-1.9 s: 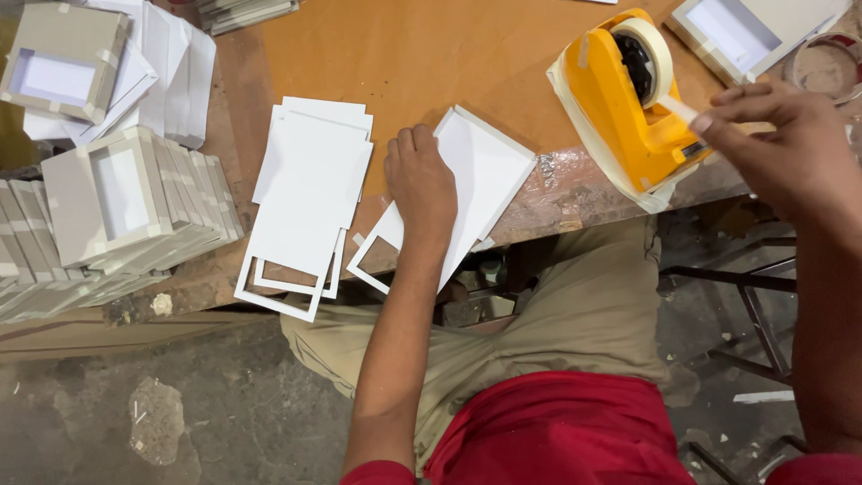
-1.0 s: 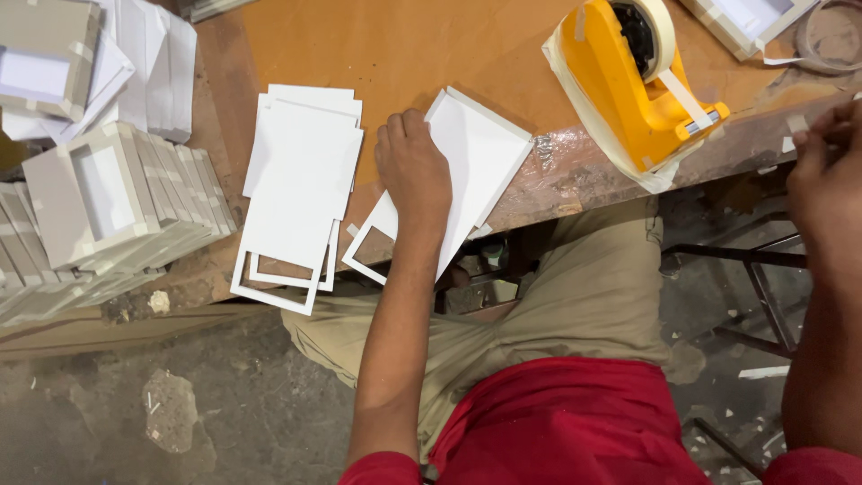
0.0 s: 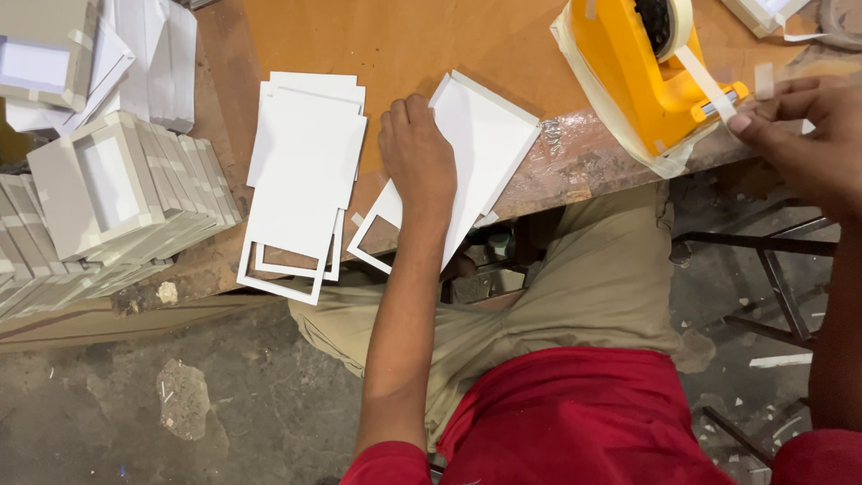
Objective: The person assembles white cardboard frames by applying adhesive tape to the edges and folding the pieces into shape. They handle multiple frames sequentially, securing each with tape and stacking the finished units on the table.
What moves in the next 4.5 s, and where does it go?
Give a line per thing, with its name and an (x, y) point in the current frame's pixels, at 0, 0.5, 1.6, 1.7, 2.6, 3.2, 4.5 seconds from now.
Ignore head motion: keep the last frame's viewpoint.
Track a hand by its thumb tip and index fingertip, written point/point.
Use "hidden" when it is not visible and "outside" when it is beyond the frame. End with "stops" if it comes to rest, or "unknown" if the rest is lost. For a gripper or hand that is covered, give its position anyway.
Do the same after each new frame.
white cardboard frame with window cutout: (458, 170) (466, 138) (422, 159) (423, 157) (431, 157) stops
roll of masking tape: (665, 19) outside stops
short strip of masking tape: (764, 81) hidden (521, 60) (518, 67) (520, 67) (537, 54) (547, 57)
short strip of masking tape: hidden (835, 91) (548, 123) (546, 124) (549, 129) (545, 127) (540, 130)
left hand: (431, 113)/(428, 108) (444, 108)/(445, 80) (500, 156)/(501, 147) stops
right hand: (751, 121)/(763, 133) (775, 133)/(791, 128) (560, 115)/(533, 15) (556, 117)/(525, 12) (558, 120)/(514, 7) (556, 117)/(539, 3) (545, 117)/(547, 18)

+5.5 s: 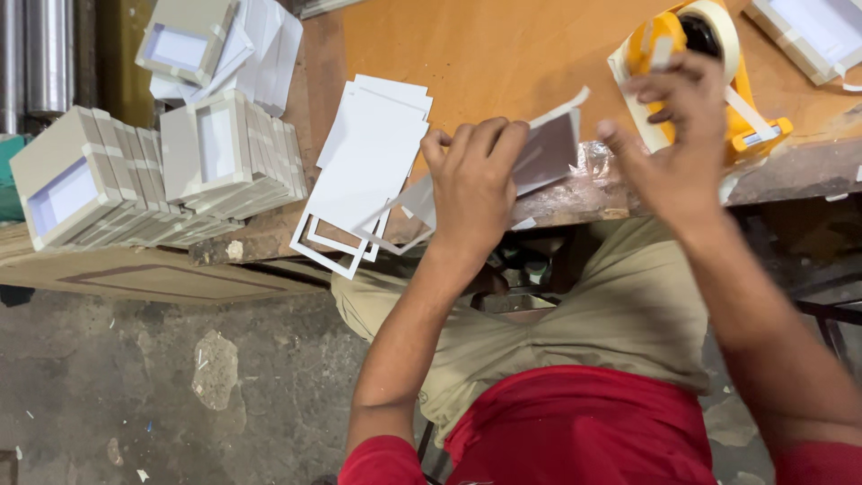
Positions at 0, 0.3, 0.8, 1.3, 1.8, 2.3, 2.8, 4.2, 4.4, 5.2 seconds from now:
white cardboard frame with window cutout: (512, 168) (514, 161) (498, 192) (485, 211) (479, 210) (471, 203) (472, 207) (575, 171) (584, 179) (590, 187)
short strip of masking tape: (660, 53) (596, 74) (564, 86) (546, 98) (548, 97) (547, 91) (541, 92) (625, 154) (613, 166) (613, 178)
short strip of masking tape: (578, 98) (564, 85) (536, 102) (520, 122) (518, 124) (518, 124) hidden hidden hidden hidden
left hand: (497, 158)/(520, 132) (496, 148)/(510, 125) (509, 121)/(512, 119) (505, 128)/(506, 123) (510, 128)/(514, 122) (513, 128)/(516, 116) (518, 131)/(524, 125) (562, 161)/(555, 171) (561, 169)/(554, 183) (568, 184)/(561, 194)
right hand: (603, 125)/(635, 87) (559, 130)/(570, 117) (547, 140)/(552, 130) (529, 145)/(536, 136) (528, 146)/(532, 136) (527, 142)/(529, 134) (524, 142)/(528, 133) (654, 146)/(642, 103) (636, 166)/(635, 114) (632, 172)/(628, 130)

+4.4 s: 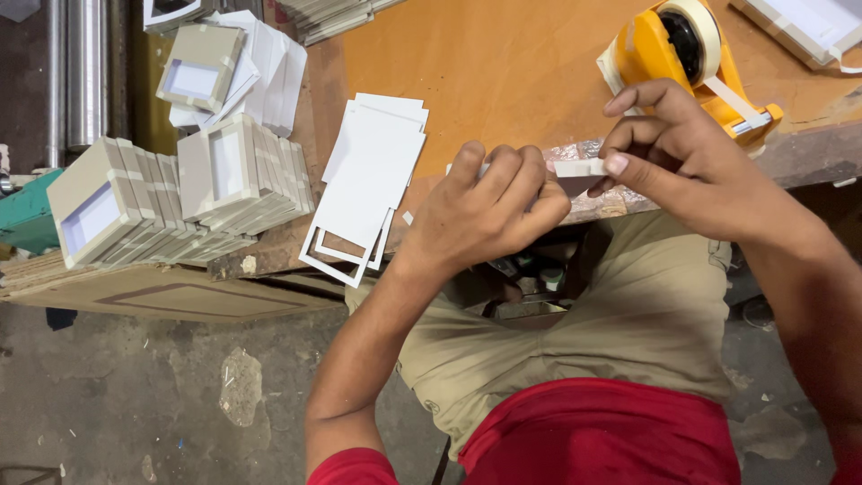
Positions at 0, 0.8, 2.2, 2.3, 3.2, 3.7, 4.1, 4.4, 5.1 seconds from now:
white cardboard frame with window cutout: (563, 181) (569, 188) (550, 219) (545, 206) (580, 207) (567, 217) (571, 199) (579, 213) (575, 215)
left hand: (538, 172)/(532, 186) (545, 186)/(538, 196) (476, 146)/(472, 134) (442, 144)/(437, 125) (526, 232)/(499, 165) (508, 254)/(509, 224) (505, 210)/(500, 179) (502, 149)/(486, 124) (517, 123)/(518, 119)
right hand: (614, 165)/(609, 115) (610, 171)/(603, 132) (548, 131)/(551, 122) (557, 120)/(560, 114) (640, 104)/(636, 108) (639, 129)/(643, 132) (588, 127)/(589, 126) (552, 112)/(553, 110) (541, 128)/(539, 122)

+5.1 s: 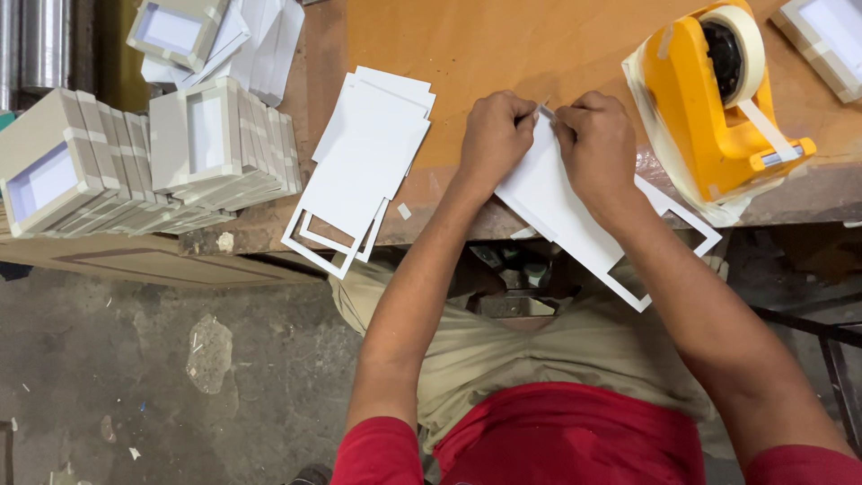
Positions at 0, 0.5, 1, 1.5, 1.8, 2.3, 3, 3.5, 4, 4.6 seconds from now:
white cardboard frame with window cutout: (582, 218) (577, 215) (581, 215) (571, 175) (547, 162) (542, 169) (542, 169) (542, 169) (544, 170) (549, 171)
roll of masking tape: (730, 57) (730, 57) (730, 57) (730, 57) (732, 48) (730, 77) (730, 95) (726, 96) (724, 102) (734, 95)
short strip of masking tape: hidden hidden hidden hidden hidden hidden hidden (820, 109) (802, 147) hidden
left hand: (533, 115)/(534, 111) (536, 115)/(543, 100) (538, 115)/(552, 105) (460, 157)/(465, 148) (445, 159)/(445, 151) (443, 167)/(444, 158) (443, 167)/(445, 159) (442, 167)/(444, 159) (442, 169)/(444, 161) (455, 172)/(451, 148)
right hand: (557, 124)/(556, 116) (557, 120)/(555, 115) (553, 120)/(560, 122) (747, 131)/(781, 111) (778, 132)/(791, 131) (796, 156)/(826, 148) (807, 191)/(827, 196) (772, 151)/(781, 144) (784, 172)/(786, 179) (834, 226)/outside

